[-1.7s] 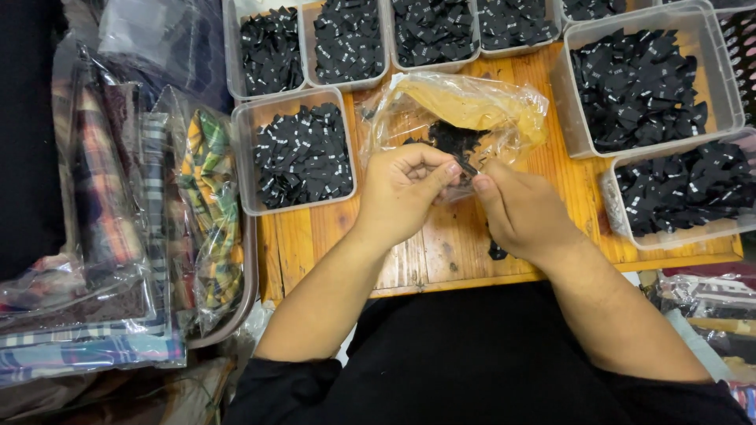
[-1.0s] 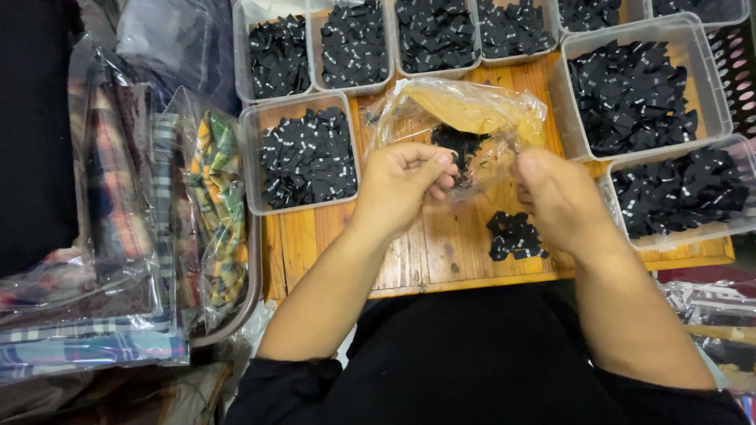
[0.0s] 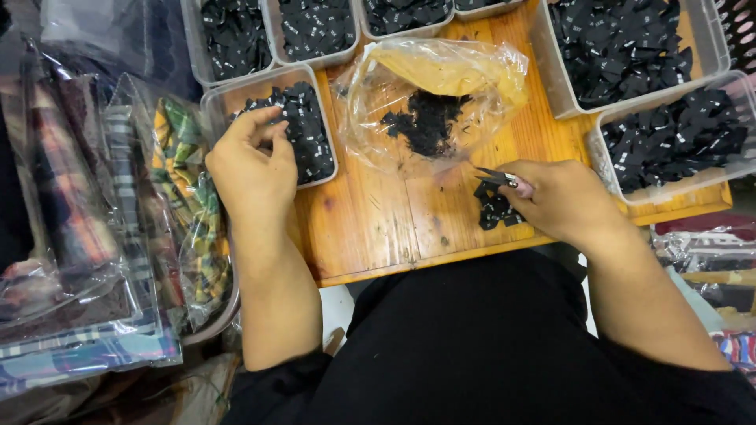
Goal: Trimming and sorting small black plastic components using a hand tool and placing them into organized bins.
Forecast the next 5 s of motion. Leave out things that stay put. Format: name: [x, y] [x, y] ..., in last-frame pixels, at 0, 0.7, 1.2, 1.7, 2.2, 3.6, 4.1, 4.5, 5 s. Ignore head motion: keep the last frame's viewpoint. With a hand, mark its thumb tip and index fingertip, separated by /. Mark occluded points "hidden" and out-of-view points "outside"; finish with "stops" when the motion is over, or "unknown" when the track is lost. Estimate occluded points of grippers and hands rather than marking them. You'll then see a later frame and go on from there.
pink-handled thread snips: [510, 181] [486, 184] [487, 180] [524, 166] [543, 159] [476, 141] [470, 143] stops
small black size label: hidden hidden hidden hidden [498, 161] [458, 125] stops
left hand: [276, 132]/[279, 110] [266, 106]/[262, 91] [338, 123]/[349, 108] [507, 185]/[508, 168] [488, 165]/[493, 136] [454, 132]/[455, 122] [450, 128]/[453, 121] stops
right hand: [507, 190]/[502, 177] [495, 190]/[493, 186] [496, 187]/[485, 174] [510, 176]/[507, 168] [510, 167]/[508, 148] [483, 145]/[477, 169] [476, 144]/[472, 174] [473, 141]/[475, 175] [477, 138]/[473, 174]

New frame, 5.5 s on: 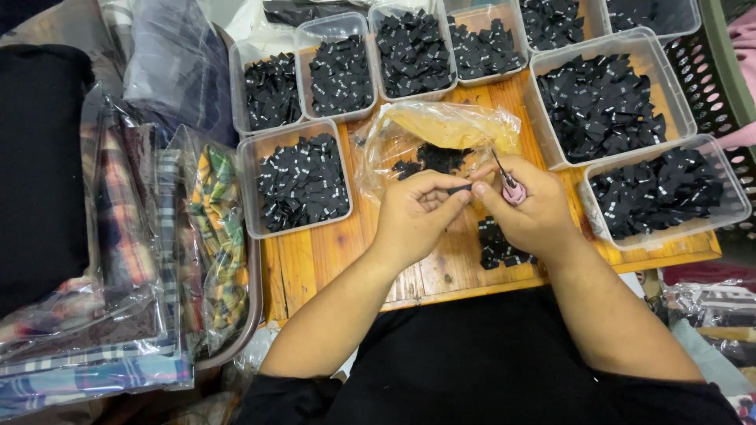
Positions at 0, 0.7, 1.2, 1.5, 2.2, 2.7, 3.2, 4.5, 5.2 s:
pink-handled thread snips: [509, 182] [511, 177] [505, 175] [505, 173] [498, 173] [493, 182] [473, 197] [465, 194] [463, 195]
left hand: [467, 193]/[468, 177] [463, 186]/[460, 176] [464, 190]/[466, 182] [463, 188]/[464, 176] [469, 198]/[469, 190] [456, 185]/[454, 179] [458, 188]/[457, 181] [454, 184]/[451, 180] [449, 182]/[448, 176]
right hand: [475, 181]/[473, 173] [480, 188]/[478, 173] [476, 184]/[473, 172] [477, 183]/[472, 175] [475, 191]/[472, 195] [503, 180]/[477, 196] [482, 199]/[469, 224] [472, 195]/[473, 220] [472, 196]/[472, 220]

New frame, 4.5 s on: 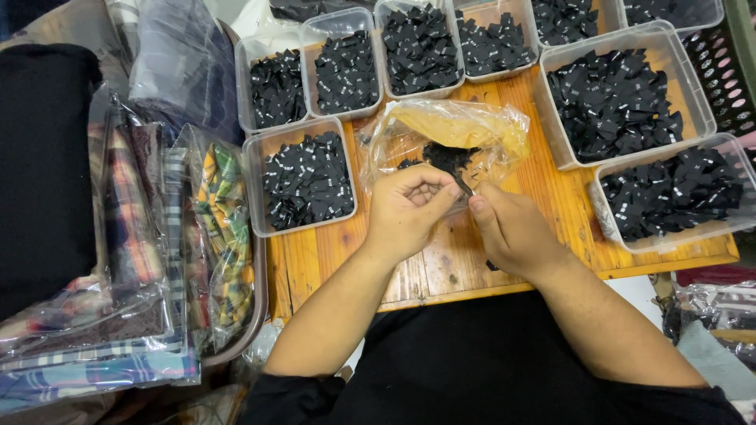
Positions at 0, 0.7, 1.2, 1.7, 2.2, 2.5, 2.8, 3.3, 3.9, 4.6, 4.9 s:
pink-handled thread snips: [471, 195] [469, 196] [468, 195] [467, 195] [465, 190] [477, 183] [489, 177] [519, 174] [527, 188] [529, 204] [527, 204]
small black size label: [458, 184] [456, 183] [454, 183] [454, 184] [451, 184] [447, 176] [436, 171] [433, 166] [433, 184] [476, 223] [476, 223]
left hand: [460, 186]/[457, 181] [455, 183]/[454, 178] [452, 183]/[452, 179] [449, 182]/[450, 177] [448, 181]/[449, 176] [445, 176]/[446, 170] [427, 164]/[436, 162] [414, 158]/[432, 160] [428, 192]/[434, 181] [297, 201]/[300, 178] [344, 193]/[334, 175]
right hand: [478, 196]/[480, 222] [478, 197]/[478, 222] [474, 198]/[478, 220] [471, 196]/[477, 221] [466, 191]/[477, 215] [485, 181]/[489, 212] [499, 177]/[501, 206] [530, 176]/[533, 213] [536, 191]/[548, 224] [517, 217]/[528, 210] [511, 217]/[518, 204]

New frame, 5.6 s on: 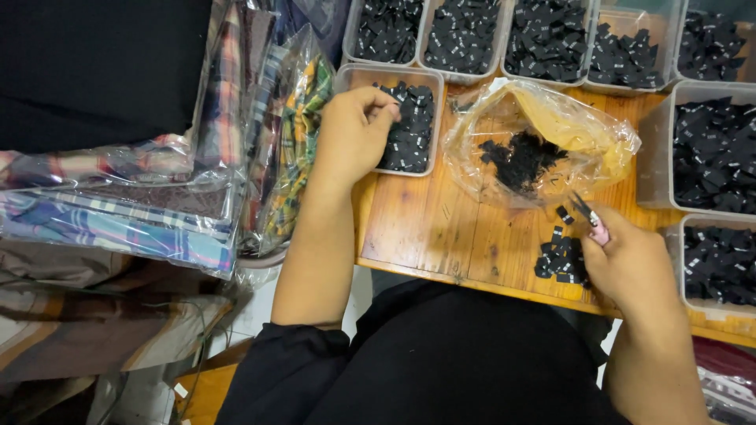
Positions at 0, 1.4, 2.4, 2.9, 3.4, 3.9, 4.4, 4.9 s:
pink-handled thread snips: [594, 221] [589, 231] [589, 231] [584, 227] stops
small black size label: [398, 109] [482, 52] hidden hidden hidden hidden hidden hidden
left hand: [390, 108]/[401, 120] [465, 59]/[480, 60] [436, 59]/[447, 65] [402, 143]/[404, 125] [397, 149]/[407, 134] [392, 148]/[411, 131] [372, 120]/[397, 95] [405, 138]/[409, 109]
right hand: [591, 238]/[583, 211] [583, 236]/[573, 220] [580, 237]/[572, 220] [576, 230]/[565, 226] [573, 231]/[564, 228] [568, 230]/[561, 219] stops

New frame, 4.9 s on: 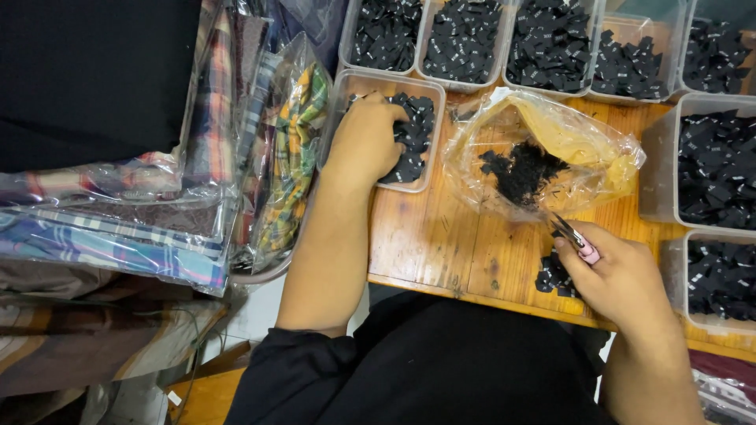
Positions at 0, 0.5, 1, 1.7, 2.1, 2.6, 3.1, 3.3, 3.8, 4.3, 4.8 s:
pink-handled thread snips: [581, 244] [584, 244] [587, 245] [584, 243] [589, 245] [594, 244] [598, 243] [605, 242] [625, 239] [612, 235] [603, 243]
left hand: [402, 148]/[406, 119] [383, 121]/[378, 135] [374, 112]/[402, 110] [377, 166]/[393, 120] [360, 143]/[395, 124] [367, 115]/[395, 88] [370, 107]/[393, 82] [415, 154]/[417, 112] [362, 131]/[396, 92] [404, 143]/[405, 136] [367, 94]/[393, 85]
right hand: [563, 245]/[559, 231] [565, 244]/[562, 236] [568, 246]/[566, 236] [565, 247]/[562, 232] [569, 247]/[567, 237] [571, 246]/[572, 236] [575, 245]/[576, 236] [584, 244]/[583, 233] [601, 240]/[598, 222] [587, 237]/[584, 230] [586, 244]/[576, 230]

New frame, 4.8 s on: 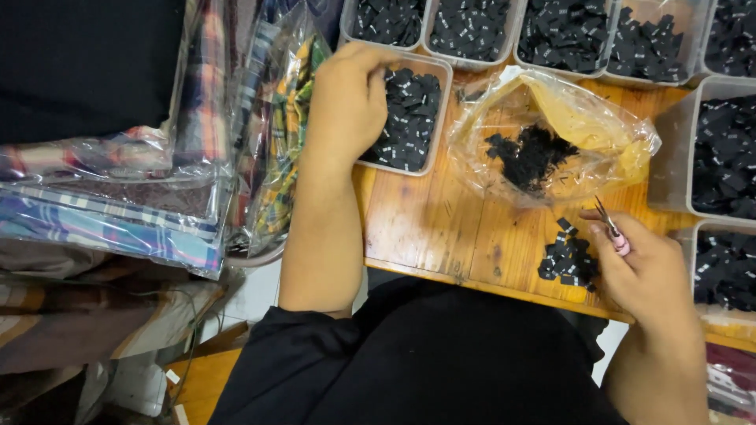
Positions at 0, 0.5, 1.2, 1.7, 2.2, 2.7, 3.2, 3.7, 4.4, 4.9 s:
pink-handled thread snips: [614, 231] [617, 232] [637, 231] [601, 232] [642, 204] [629, 196] [587, 195] [579, 195] [576, 192] [571, 190]
small black size label: hidden hidden [607, 192] [594, 176] [588, 179] [584, 165] [589, 166] [587, 166] [582, 160] [575, 166]
left hand: [374, 67]/[402, 58] [461, 66]/[472, 47] [612, 176]/[602, 179] [591, 179]/[594, 148] [590, 178]/[596, 151] [580, 168]/[584, 159] [582, 165]/[586, 164] [583, 166]/[588, 163] [580, 166]/[583, 165] [571, 165]/[573, 168]
right hand: [596, 232]/[586, 218] [603, 228]/[602, 224] [602, 200]/[611, 195] [598, 201]/[594, 217] [592, 184]/[600, 173] [605, 186]/[597, 169] [598, 197]/[573, 214] [593, 196]/[564, 213] [587, 194]/[565, 216] [584, 193]/[564, 221]

